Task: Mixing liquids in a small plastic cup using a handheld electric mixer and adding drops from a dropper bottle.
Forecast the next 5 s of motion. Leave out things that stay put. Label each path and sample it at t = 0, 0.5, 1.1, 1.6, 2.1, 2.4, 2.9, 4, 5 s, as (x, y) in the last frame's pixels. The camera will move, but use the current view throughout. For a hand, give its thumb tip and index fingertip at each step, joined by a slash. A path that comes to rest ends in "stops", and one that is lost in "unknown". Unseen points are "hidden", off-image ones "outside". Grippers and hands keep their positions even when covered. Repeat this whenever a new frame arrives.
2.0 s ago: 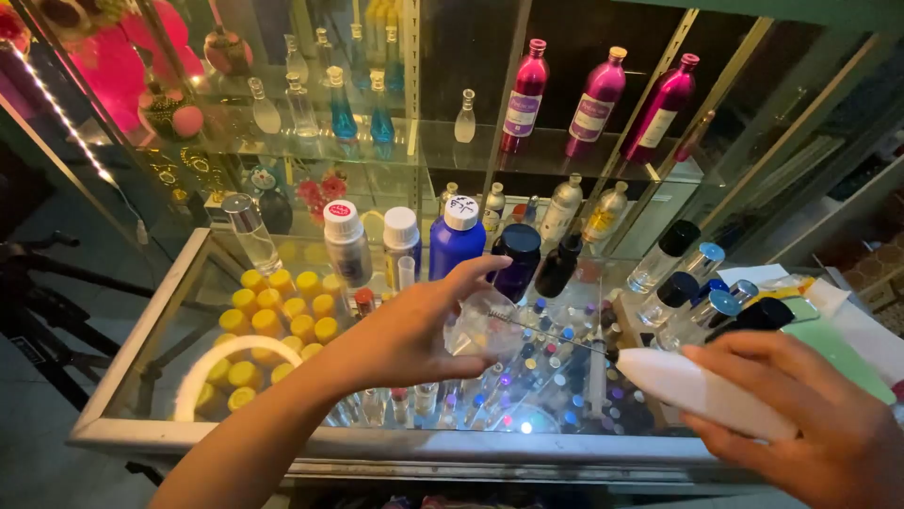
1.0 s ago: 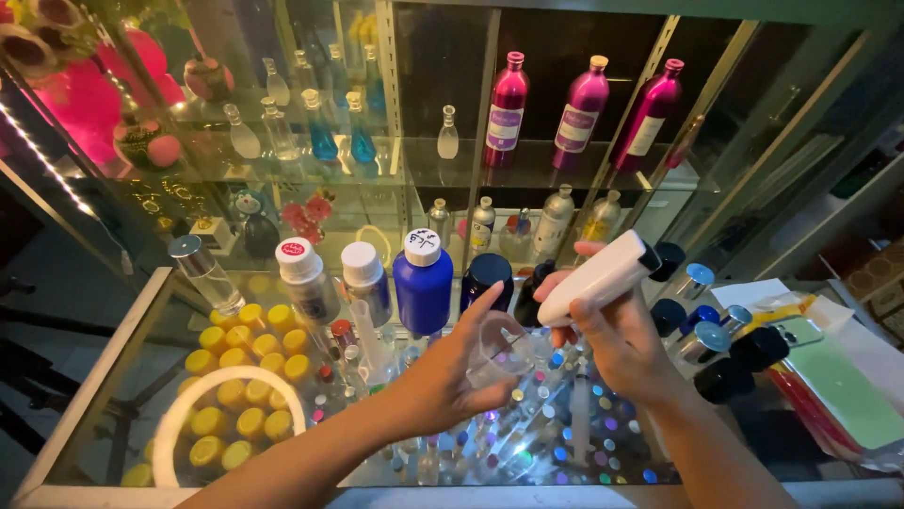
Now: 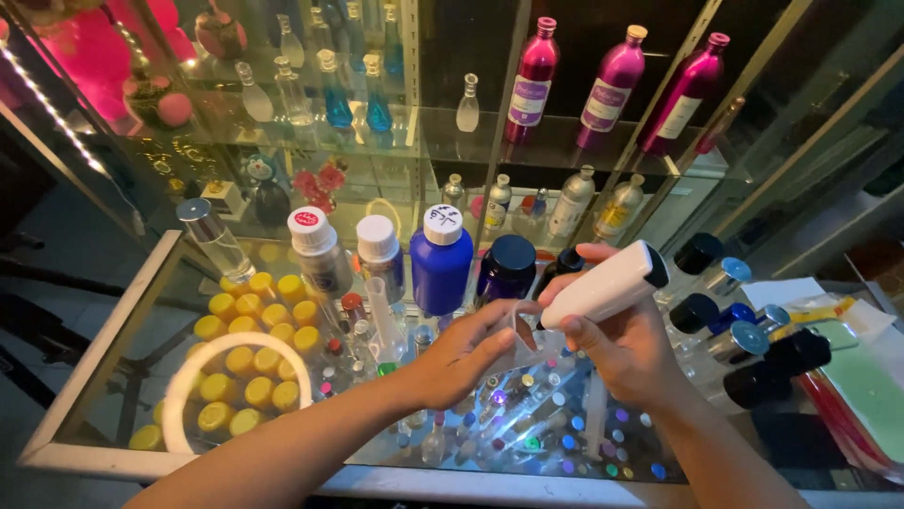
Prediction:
white handheld electric mixer: (602, 286) (586, 299) (614, 290) (621, 286) (598, 297) (590, 299) (591, 299) (607, 297) (596, 303)
right hand: (565, 314)/(578, 252) (552, 332)/(562, 264) (572, 325)/(594, 254) (577, 322)/(601, 247) (554, 335)/(576, 263) (545, 341)/(566, 266) (548, 336)/(571, 265) (557, 336)/(585, 259) (549, 342)/(573, 267)

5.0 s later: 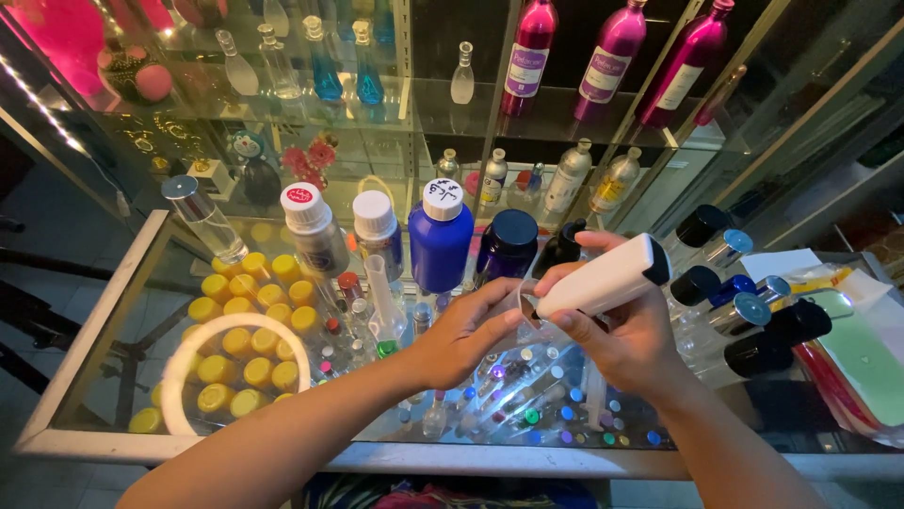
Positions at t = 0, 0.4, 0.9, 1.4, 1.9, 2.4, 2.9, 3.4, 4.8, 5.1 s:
white handheld electric mixer: (600, 277) (619, 271) (632, 267) (597, 277) (595, 278) (623, 272) (629, 271) (602, 280) (623, 276) (609, 280)
right hand: (553, 318)/(576, 241) (568, 310)/(595, 231) (584, 302)/(611, 222) (548, 319)/(575, 241) (547, 316)/(570, 240) (571, 311)/(599, 232) (580, 309)/(612, 229) (554, 321)/(579, 243) (573, 313)/(603, 235) (557, 320)/(585, 244)

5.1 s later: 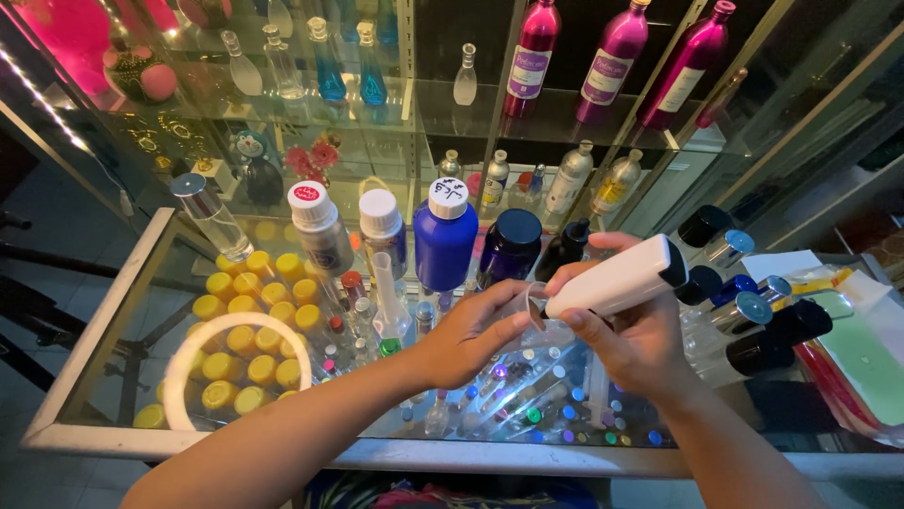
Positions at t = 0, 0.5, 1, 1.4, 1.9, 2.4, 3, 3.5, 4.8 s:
white handheld electric mixer: (613, 279) (598, 282) (617, 276) (634, 270) (619, 276) (601, 279) (627, 271) (615, 275) (634, 271)
right hand: (562, 318)/(590, 243) (548, 319)/(575, 245) (566, 311)/(593, 240) (582, 306)/(611, 233) (565, 315)/(594, 241) (551, 320)/(576, 247) (577, 307)/(605, 234) (564, 314)/(593, 237) (582, 308)/(614, 233)

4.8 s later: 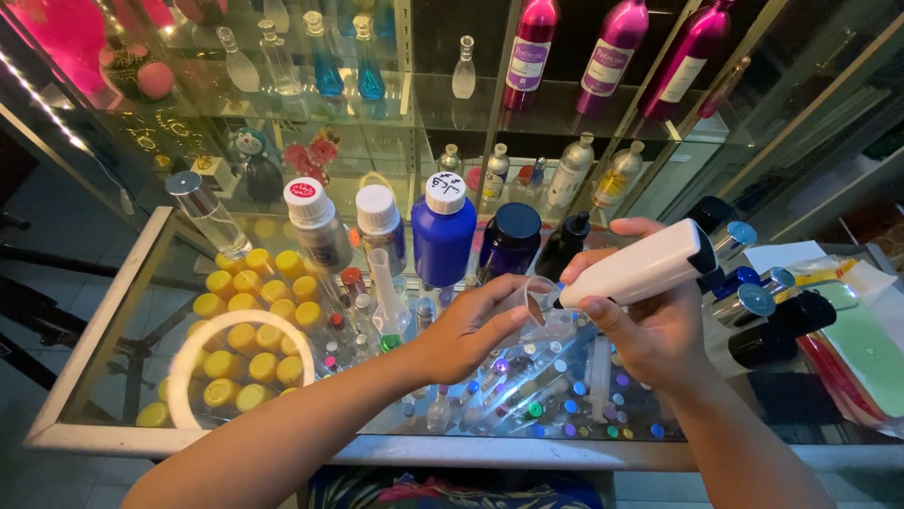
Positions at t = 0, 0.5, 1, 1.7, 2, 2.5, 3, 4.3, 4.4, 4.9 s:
white handheld electric mixer: (634, 264) (612, 272) (604, 274) (634, 268) (614, 273) (621, 268) (635, 263) (614, 269) (616, 269) (640, 260)
right hand: (581, 302)/(614, 226) (560, 312)/(589, 235) (554, 313)/(581, 238) (580, 306)/(611, 228) (559, 313)/(590, 235) (564, 309)/(596, 231) (580, 298)/(613, 221) (561, 306)/(594, 232) (563, 308)/(595, 231) (589, 293)/(624, 217)

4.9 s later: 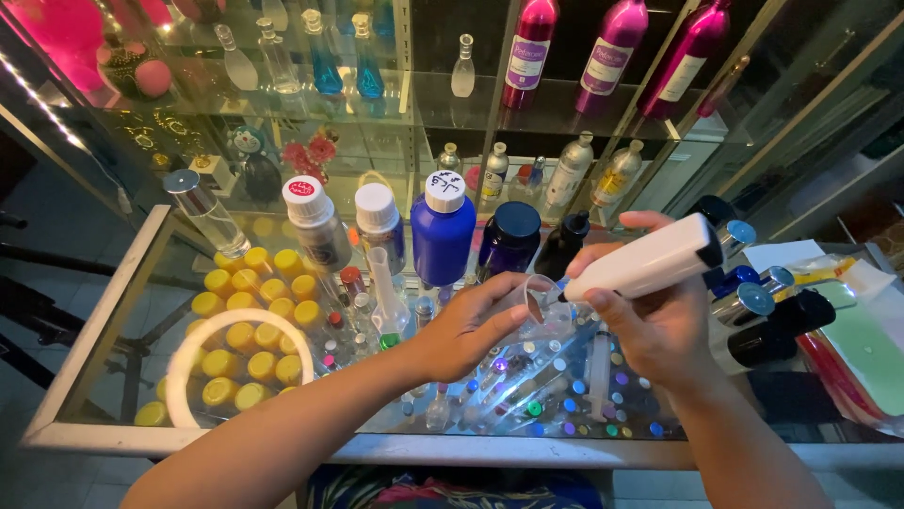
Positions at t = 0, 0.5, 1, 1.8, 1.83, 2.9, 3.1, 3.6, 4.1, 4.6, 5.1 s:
white handheld electric mixer: (640, 259) (646, 258) (664, 253) (706, 232) (710, 233) (716, 235) (751, 231) (725, 408) (662, 379) (649, 376) (662, 399)
small clear plastic cup: (545, 307) (545, 307) (533, 302) (492, 290) (493, 289) (494, 290) (494, 287) stops
left hand: (525, 307)/(550, 286) (523, 310)/(549, 286) (512, 303)/(542, 278) (532, 320)/(514, 284) (532, 320)/(514, 284) (527, 317)/(509, 305) (525, 319)/(506, 307) (529, 316)/(510, 301) (531, 314)/(512, 304) (528, 315)/(511, 302) (520, 327)/(513, 304)
right hand: (589, 292)/(624, 215) (594, 291)/(630, 217) (634, 268)/(645, 205) (689, 228)/(687, 196) (690, 227)/(688, 195) (691, 234)/(695, 196) (772, 232)/(725, 204) (676, 408)/(751, 395) (630, 393)/(679, 360) (622, 389)/(666, 366) (585, 295)/(629, 245)

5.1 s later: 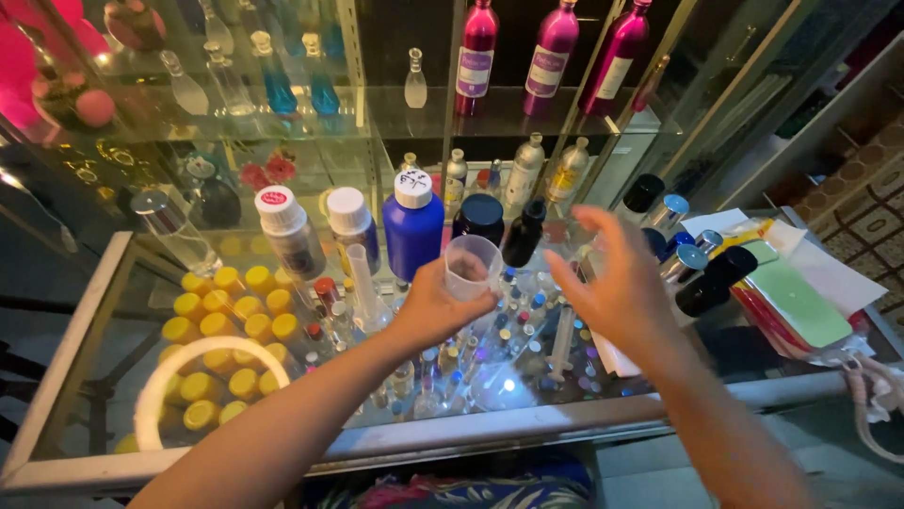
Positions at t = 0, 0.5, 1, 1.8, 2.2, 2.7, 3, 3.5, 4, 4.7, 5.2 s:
small black dropper bottle: (521, 240) (524, 235) (511, 287) (512, 295) (511, 296) (508, 300) stops
black dropper cap with glass pipette: (534, 211) (536, 207) (524, 263) (523, 274) (524, 272) (522, 274) (523, 273) (522, 272) (523, 272) (586, 229) (607, 217)
left hand: (492, 304)/(483, 284) (489, 303)/(486, 289) (495, 309)/(486, 283) (515, 324)/(497, 283) (513, 326)/(499, 285) (513, 325)/(499, 285) (513, 323)/(499, 285) (513, 325)/(501, 287) (512, 324)/(499, 286) (511, 323)/(501, 284) (509, 314)/(498, 279)
right hand: (546, 266)/(578, 217) (514, 247)/(536, 184) (505, 300)/(509, 236) (513, 276)/(520, 272) (513, 275)/(519, 274) (522, 279)/(523, 256) (520, 278)/(521, 269) (517, 279)/(520, 269) (513, 273)/(522, 274) (601, 228)/(596, 216) (623, 222)/(627, 198)

